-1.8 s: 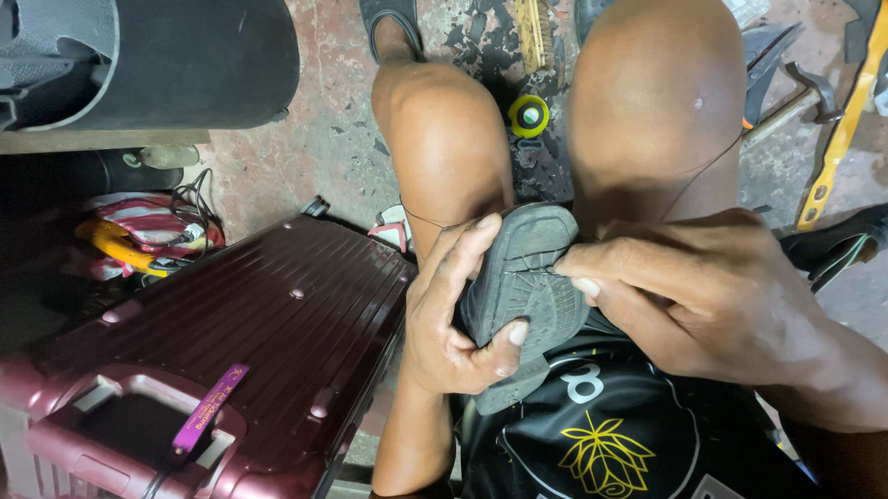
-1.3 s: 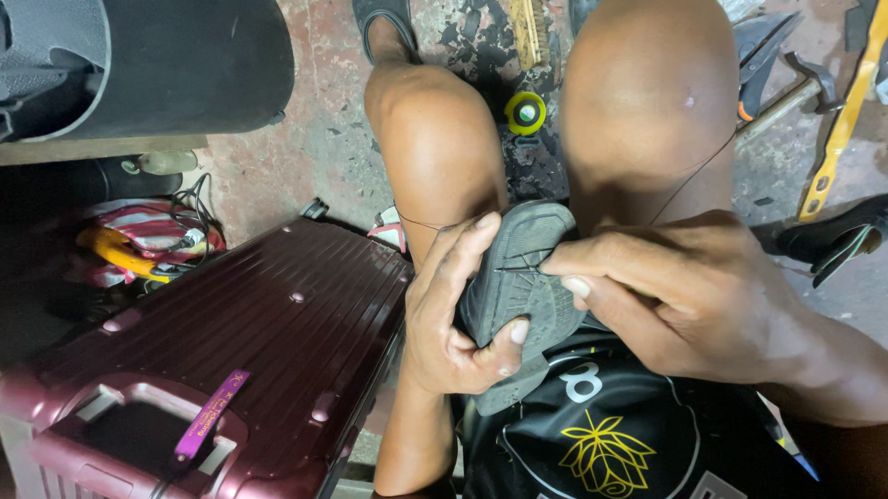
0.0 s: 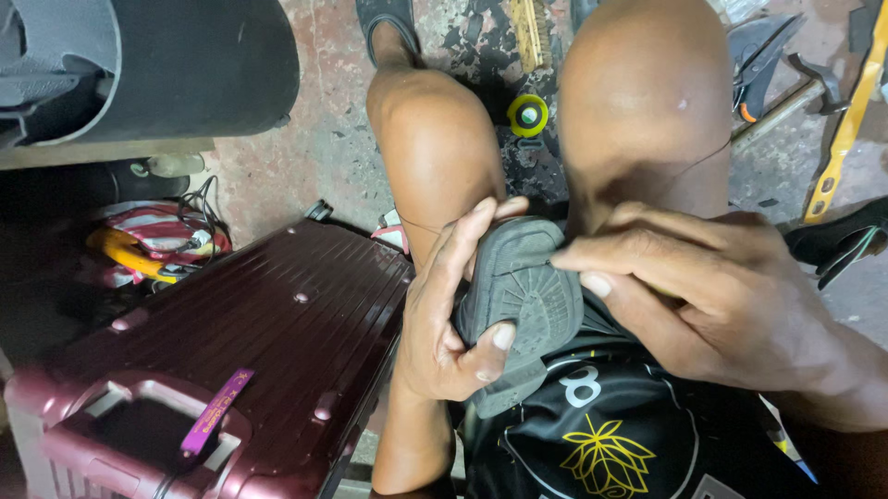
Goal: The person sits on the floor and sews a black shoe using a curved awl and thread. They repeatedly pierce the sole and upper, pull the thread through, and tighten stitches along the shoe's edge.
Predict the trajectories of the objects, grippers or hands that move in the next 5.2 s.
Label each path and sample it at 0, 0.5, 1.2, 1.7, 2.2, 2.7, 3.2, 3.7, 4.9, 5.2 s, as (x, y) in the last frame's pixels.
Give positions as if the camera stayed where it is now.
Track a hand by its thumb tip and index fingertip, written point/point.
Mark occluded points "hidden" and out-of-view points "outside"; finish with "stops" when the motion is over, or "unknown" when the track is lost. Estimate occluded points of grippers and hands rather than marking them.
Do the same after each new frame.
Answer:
black leather loafer: (519, 308) (519, 310) (573, 283) (560, 295) (572, 302) (596, 309) (597, 296) (572, 270) (581, 258) (580, 253)
sewing awl with brass-colored handle: (555, 261) (541, 271) (652, 202) (666, 194) (688, 203) (730, 184) (814, 213) (868, 234) hidden hidden
left hand: (512, 328)/(480, 212) (531, 322)/(488, 219) (613, 266)/(576, 163) (589, 241)/(590, 171) (606, 246)/(604, 172) (640, 244)/(626, 177) (540, 256)/(512, 205) (524, 313)/(547, 306) (525, 318)/(563, 245) (524, 309)/(570, 230)
right hand: (600, 278)/(571, 250) (597, 291)/(555, 262) (669, 221)/(624, 197) (696, 235)/(647, 209) (713, 236)/(670, 205) (735, 234)/(674, 216) (734, 240)/(697, 219) (758, 239)/(726, 228) (801, 296)/(778, 273) (777, 266)/(759, 267)

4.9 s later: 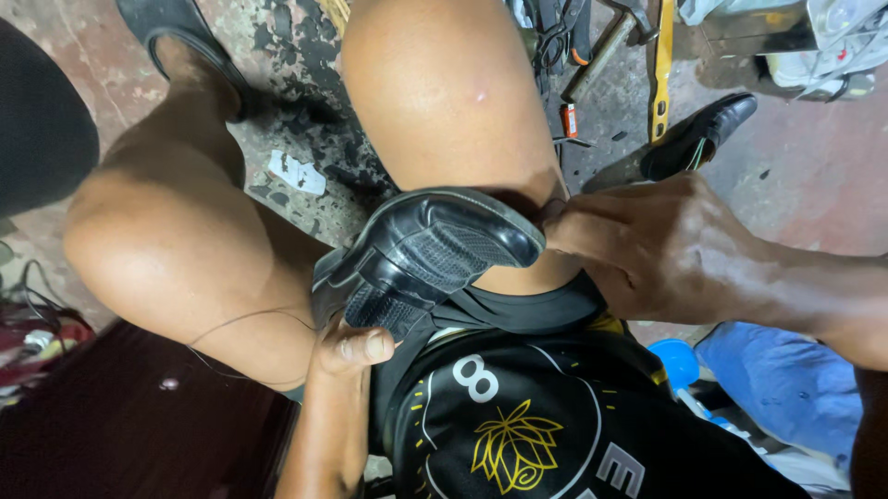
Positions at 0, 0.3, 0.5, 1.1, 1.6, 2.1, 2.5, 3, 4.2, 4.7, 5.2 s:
black leather loafer: (409, 261) (399, 261) (396, 256) (293, 294) (387, 204) (361, 188) (361, 182) (389, 159) (384, 171) (364, 183) (384, 167)
black thread: (236, 319) (236, 319) (236, 319) (236, 319) (236, 319) (236, 319) (207, 312) (237, 324) (323, 328) (234, 371) (231, 361)
left hand: (365, 343)/(392, 250) (355, 339)/(386, 239) (358, 334)/(354, 232) (216, 265)/(273, 234) (261, 188)/(351, 152) (242, 345)/(327, 266) (276, 348)/(236, 324) (126, 369)/(89, 366) (273, 350)/(262, 330) (360, 337)/(324, 286) (344, 348)/(343, 337)
right hand: (596, 247)/(568, 235) (566, 229)/(551, 234) (562, 220)/(554, 213) (305, 347)/(287, 312) (604, 144)/(679, 72) (374, 279)/(389, 271) (385, 237)/(417, 247) (406, 213)/(441, 231) (408, 227)/(433, 229) (382, 246)/(415, 253) (387, 244)/(422, 254)

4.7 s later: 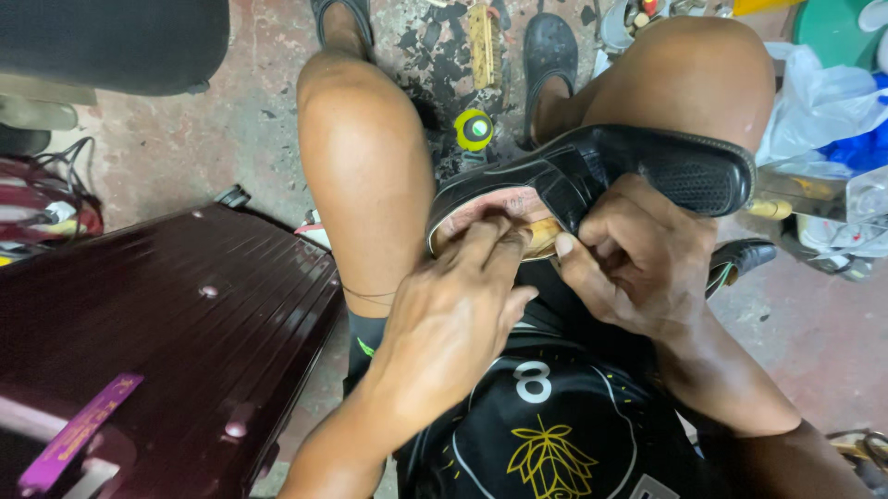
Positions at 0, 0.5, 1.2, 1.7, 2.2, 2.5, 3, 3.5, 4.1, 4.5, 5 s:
black leather loafer: (590, 173) (601, 169) (599, 183) (590, 193) (594, 202) (567, 208) (563, 209) (565, 207) (558, 205) (557, 207) (569, 212)
sewing awl with brass-colored handle: (767, 209) (767, 209) (767, 209) (768, 215) (769, 221) (769, 224) (730, 235) (740, 217) (728, 220) (720, 221) hidden
left hand: (522, 296)/(518, 241) (500, 302)/(500, 293) (545, 238)/(541, 236) (528, 244)/(521, 232) (551, 255)/(557, 230) (544, 247)/(545, 227) (542, 247)/(544, 225) (543, 248)/(545, 224) (527, 247)/(530, 221) (527, 248)/(531, 221) (536, 251)/(540, 222)
right hand: (562, 231)/(589, 245) (567, 231)/(603, 247) (561, 264)/(588, 252) (715, 198)/(759, 136) (725, 193)/(739, 143) (735, 248)/(720, 176) (759, 253)/(756, 232) (773, 255)/(765, 239) (761, 252)/(753, 240) (749, 261)/(741, 248) (753, 277)/(746, 257)

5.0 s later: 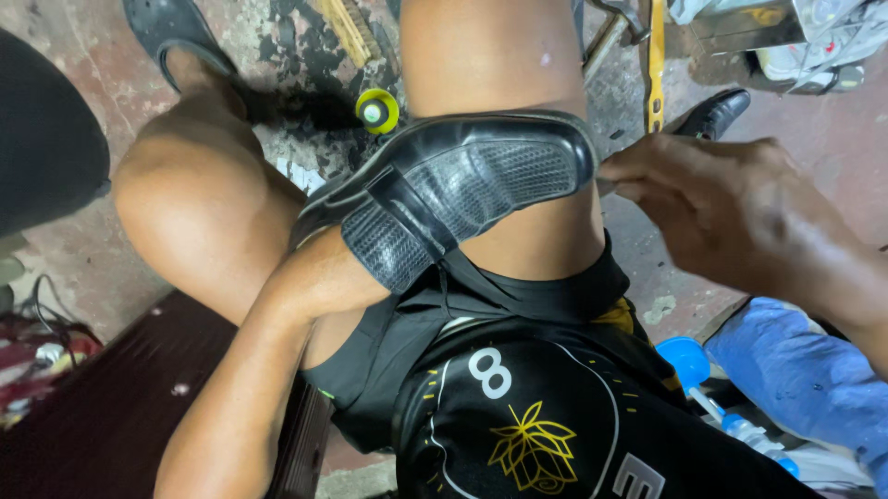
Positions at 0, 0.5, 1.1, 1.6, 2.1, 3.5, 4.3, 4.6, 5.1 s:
black leather loafer: (436, 190) (433, 186) (430, 191) (433, 189) (434, 191) (426, 201) (432, 206) stops
left hand: (412, 251)/(416, 210) (415, 254)/(420, 209) (412, 255)/(417, 207) (413, 256)/(418, 205) (408, 256)/(413, 203) (382, 294)/(385, 224) (376, 282)/(379, 184) (372, 277)/(366, 183) (373, 275)/(364, 187)
right hand: (639, 195)/(623, 174) (637, 186)/(613, 169) (604, 192)/(606, 163) (590, 192)/(599, 167) (598, 195)/(607, 177) (596, 190)/(593, 177) (591, 195)/(587, 186) (572, 224)/(587, 179) (579, 210)/(606, 182)

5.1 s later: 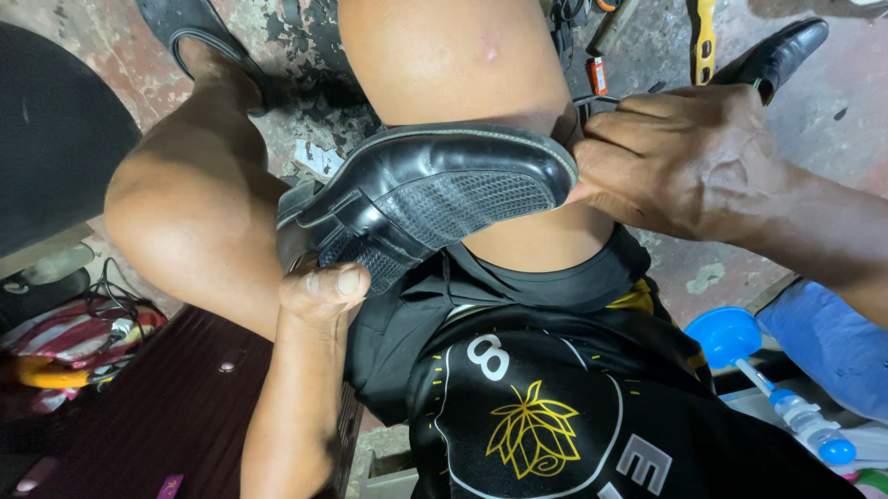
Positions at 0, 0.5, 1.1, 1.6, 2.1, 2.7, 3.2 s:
black leather loafer: (416, 198) (413, 201) (412, 203) (402, 204) (398, 208) (450, 177) (446, 175)
sewing awl with brass-colored handle: hidden (587, 179) hidden hidden (605, 187) (642, 144) (632, 142)
left hand: (356, 272)/(348, 179) (359, 266)/(369, 183) (354, 264)/(363, 194) (357, 266)/(372, 198) (335, 245)/(363, 183) (244, 367)/(220, 363) (336, 306)/(316, 304)
right hand: (576, 193)/(604, 162) (563, 213)/(612, 168) (603, 208)/(598, 189) (572, 191)/(581, 177) (571, 190)/(578, 183) (611, 157)/(608, 154) (623, 154)/(611, 138)

